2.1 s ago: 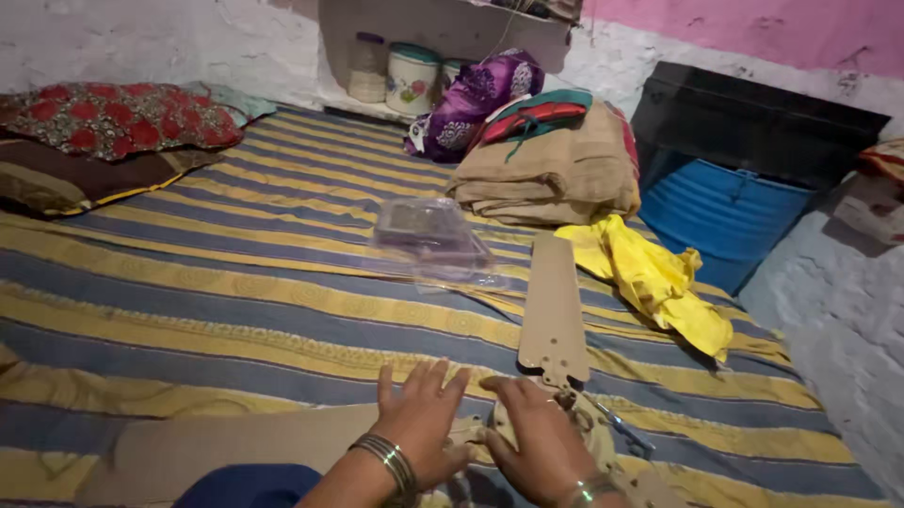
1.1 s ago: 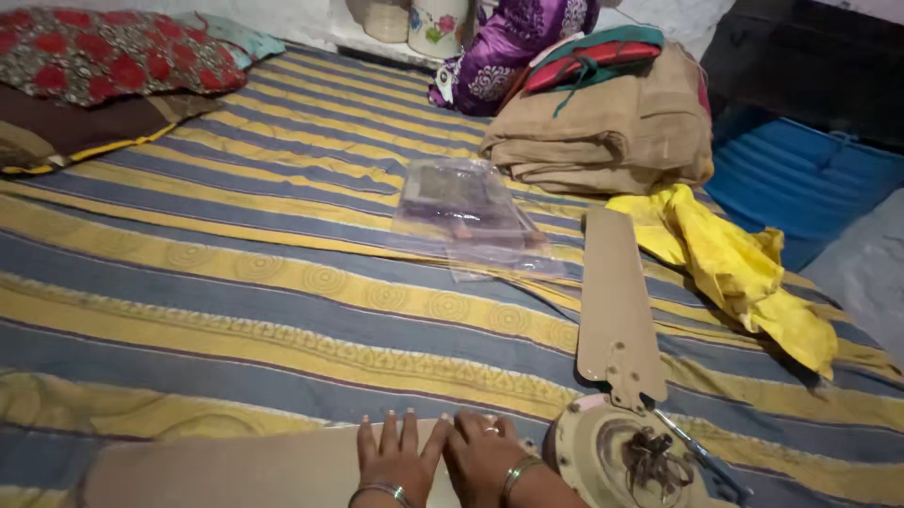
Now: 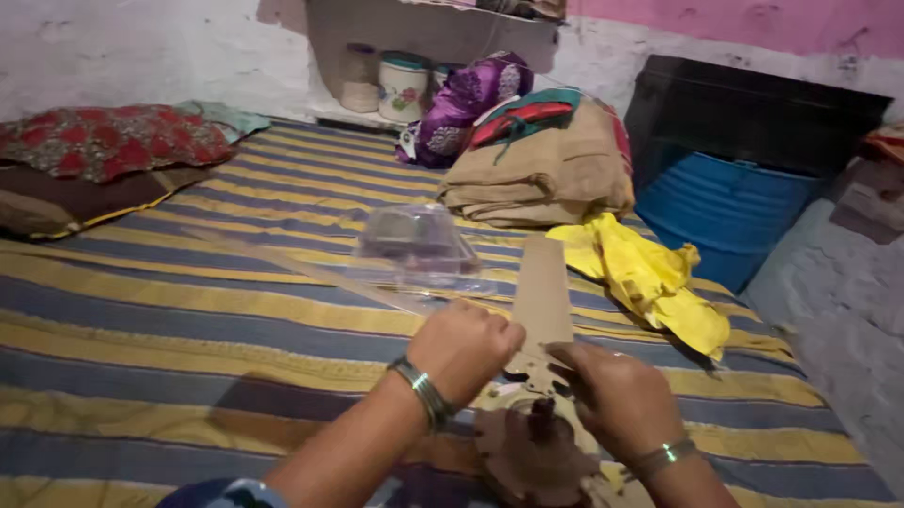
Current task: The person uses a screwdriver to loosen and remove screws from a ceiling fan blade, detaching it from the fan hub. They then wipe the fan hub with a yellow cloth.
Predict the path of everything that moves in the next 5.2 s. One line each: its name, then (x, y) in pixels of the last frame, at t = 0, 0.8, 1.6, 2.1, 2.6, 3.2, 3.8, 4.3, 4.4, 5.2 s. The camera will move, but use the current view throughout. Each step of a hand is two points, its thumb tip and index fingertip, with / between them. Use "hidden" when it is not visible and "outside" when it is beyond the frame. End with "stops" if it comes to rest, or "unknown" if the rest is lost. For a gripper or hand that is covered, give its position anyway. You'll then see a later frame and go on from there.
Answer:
tan fan blade: (353, 286) (641, 335) (706, 403) (690, 386) (690, 386) (690, 386) (690, 386) hidden hidden hidden
tan fan blade: (542, 299) (542, 299) (542, 299) (546, 310) (537, 322) (573, 310) (578, 306) (627, 349) (632, 355) (590, 298)
tan fan blade with glossy face: (664, 501) (664, 501) (664, 501) (664, 501) (664, 501) (664, 501) (664, 501) (664, 501) (664, 501) outside
left hand: (497, 347)/(498, 345) (674, 383)/(670, 381) (629, 419)/(649, 390) (563, 375)/(543, 332) (503, 363)/(493, 348) (566, 344)/(559, 329) (590, 353)/(576, 334) (652, 406)/(651, 403) (656, 442)/(641, 416) outside/(638, 504)
right hand: (570, 377)/(551, 345) (735, 432)/(710, 383) (720, 466)/(709, 428) (618, 409)/(631, 394) (573, 396)/(580, 381) (640, 378)/(641, 372) (658, 378)/(663, 357) (727, 430)/(740, 418) (731, 429)/(743, 417) (667, 460)/(664, 463)

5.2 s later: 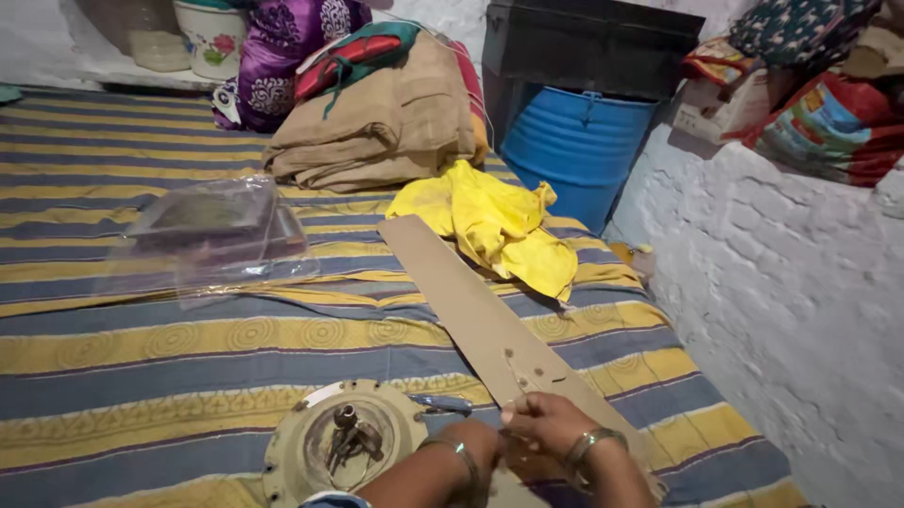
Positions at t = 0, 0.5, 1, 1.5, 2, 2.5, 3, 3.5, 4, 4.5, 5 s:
tan fan blade with glossy face: (520, 491) (525, 415) (543, 401) (563, 377) (553, 388) (556, 391) (533, 385) stops
round cream fan hub: (346, 443) (346, 443) (346, 443) (346, 443) (346, 443) (346, 443) (334, 453) (316, 487) (288, 496) (315, 466) (340, 439)
left hand: (478, 494)/(489, 470) (494, 337)/(495, 322) (509, 326)/(518, 326) (496, 310)/(514, 283) (492, 405)/(514, 370) (451, 426)/(478, 377) (398, 436)/(390, 408) outside/(372, 417) outside/(393, 458) (417, 480)/(421, 450) (428, 459)/(422, 442)
right hand: (508, 420)/(508, 423) (543, 418)/(537, 418) (547, 362)/(562, 362) (576, 333)/(587, 342) (568, 342)/(577, 345) (506, 379)/(510, 365) (413, 445)/(416, 429) outside/(437, 467) (427, 500)/(423, 485) (444, 468)/(447, 446) (465, 419)/(467, 409)

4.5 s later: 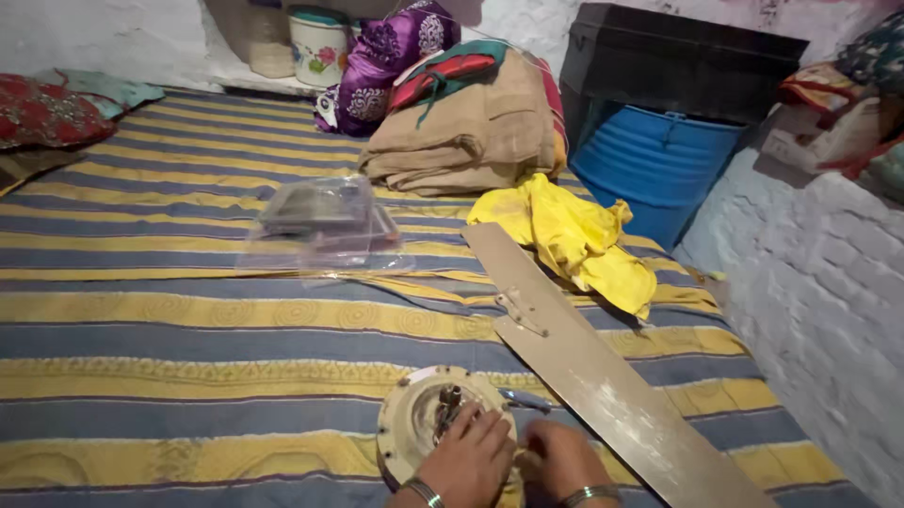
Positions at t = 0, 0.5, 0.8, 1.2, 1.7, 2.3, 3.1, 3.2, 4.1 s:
small orange-yellow cloth: hidden hidden hidden hidden hidden (511, 452) (548, 463) (547, 455) (485, 415)
left hand: (502, 465)/(506, 439) (506, 451)/(501, 434) (507, 452)/(498, 441) (487, 432)/(496, 412) (419, 422)/(406, 394) (449, 469)/(428, 405) (450, 479)/(430, 406) (456, 480)/(430, 401) (463, 481)/(444, 393)
right hand: (526, 459)/(529, 440) (543, 419)/(545, 410) (533, 414)/(535, 399) (507, 409)/(501, 389) (481, 420)/(483, 405) (506, 477)/(510, 453) (570, 460)/(578, 434) (566, 449)/(571, 420) (501, 455)/(479, 411)

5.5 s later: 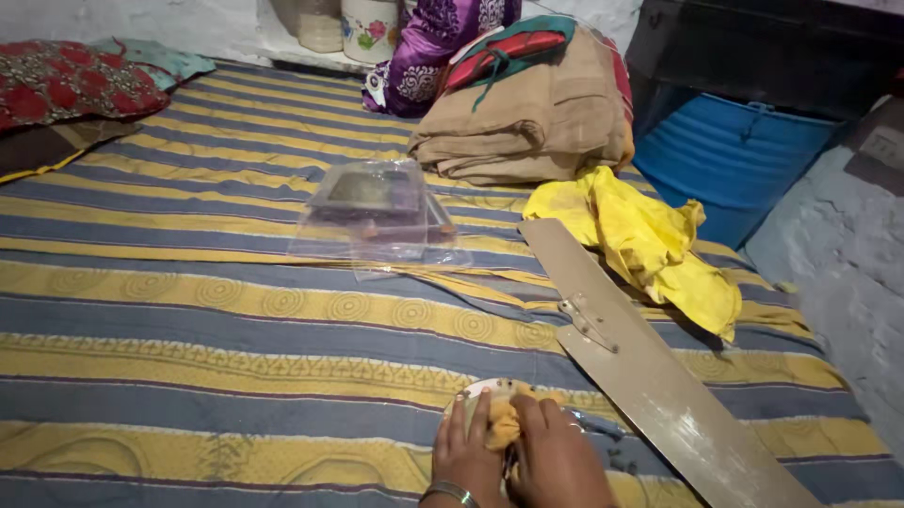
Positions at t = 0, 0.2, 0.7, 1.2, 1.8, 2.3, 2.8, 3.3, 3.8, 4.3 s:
small orange-yellow cloth: (506, 421) (506, 413) (580, 443) (527, 431) (522, 457) (511, 446) (516, 449) (560, 484) (546, 462) (558, 425)
left hand: (512, 493)/(506, 421) (506, 455)/(502, 414) outside/(503, 417) (517, 500)/(507, 421) (532, 496)/(500, 416) (516, 491)/(512, 430) (518, 488)/(510, 412) (533, 492)/(506, 408) (528, 491)/(505, 406) outside/(506, 404)
right hand: (517, 437)/(519, 397) (511, 427)/(533, 410) (599, 416)/(609, 405) (534, 428)/(539, 429) (542, 463)/(542, 433) (509, 479)/(503, 446) (523, 481)/(508, 456) (575, 448)/(556, 429) (568, 458)/(555, 431) (538, 501)/(544, 431)

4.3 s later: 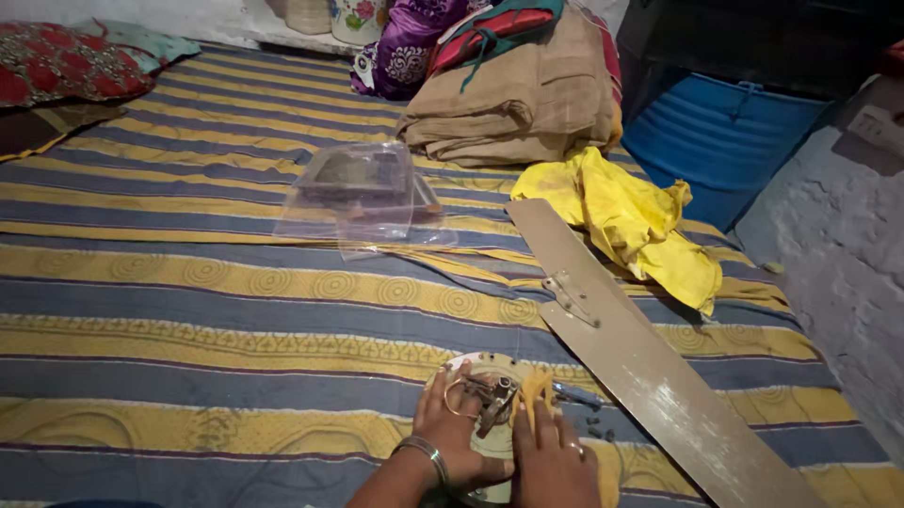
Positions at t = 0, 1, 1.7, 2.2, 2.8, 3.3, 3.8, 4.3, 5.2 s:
small orange-yellow cloth: (535, 395) (546, 403) (548, 397) (555, 421) (549, 418) (549, 413) (551, 420) (547, 433) (512, 383)
left hand: (510, 473)/(485, 377) (504, 477)/(491, 379) (512, 417)/(478, 359) (507, 429)/(498, 361) (502, 425)/(493, 368) (502, 440)/(477, 338) (509, 427)/(459, 362) (510, 429)/(470, 362) (504, 426)/(473, 364)
right hand: (516, 467)/(522, 401) (536, 464)/(548, 403) (546, 447)/(542, 392) (553, 468)/(548, 415) (556, 474)/(545, 418) (550, 440)/(552, 408) (543, 476)/(547, 411) (547, 460)/(548, 433) (516, 439)/(506, 398)

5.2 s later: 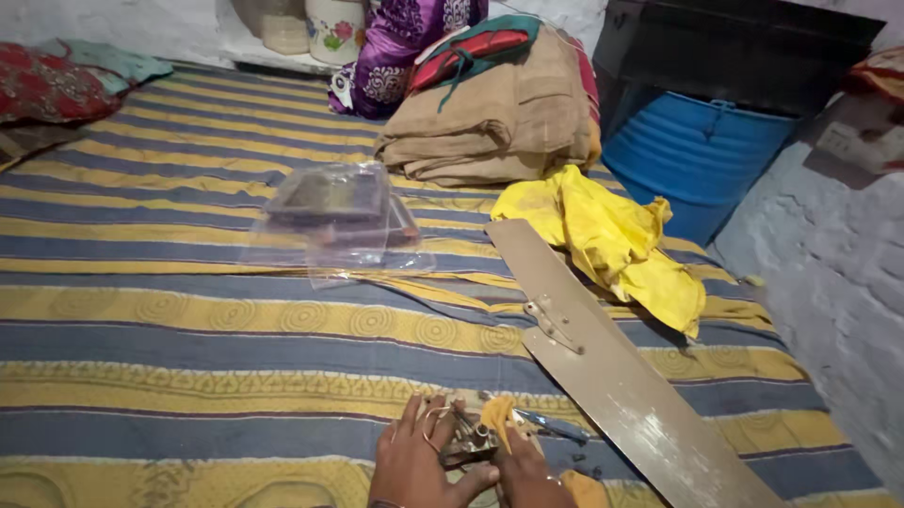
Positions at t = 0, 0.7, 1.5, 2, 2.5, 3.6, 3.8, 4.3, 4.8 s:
small orange-yellow cloth: (499, 418) (515, 413) (527, 431) (535, 471) (516, 418) (513, 442) (496, 410) (506, 462) (505, 430)
left hand: (491, 475)/(456, 404) (488, 472)/(474, 418) (505, 463)/(442, 391) (488, 469)/(470, 389) (492, 475)/(472, 395) (497, 480)/(471, 396) (498, 476)/(472, 382) stops
right hand: (505, 480)/(493, 435) (520, 450)/(522, 414) (538, 487)/(522, 432) (549, 500)/(539, 472) (531, 474)/(515, 423) outside/(506, 463) (515, 476)/(498, 425) (500, 504)/(500, 483) (503, 483)/(505, 447)

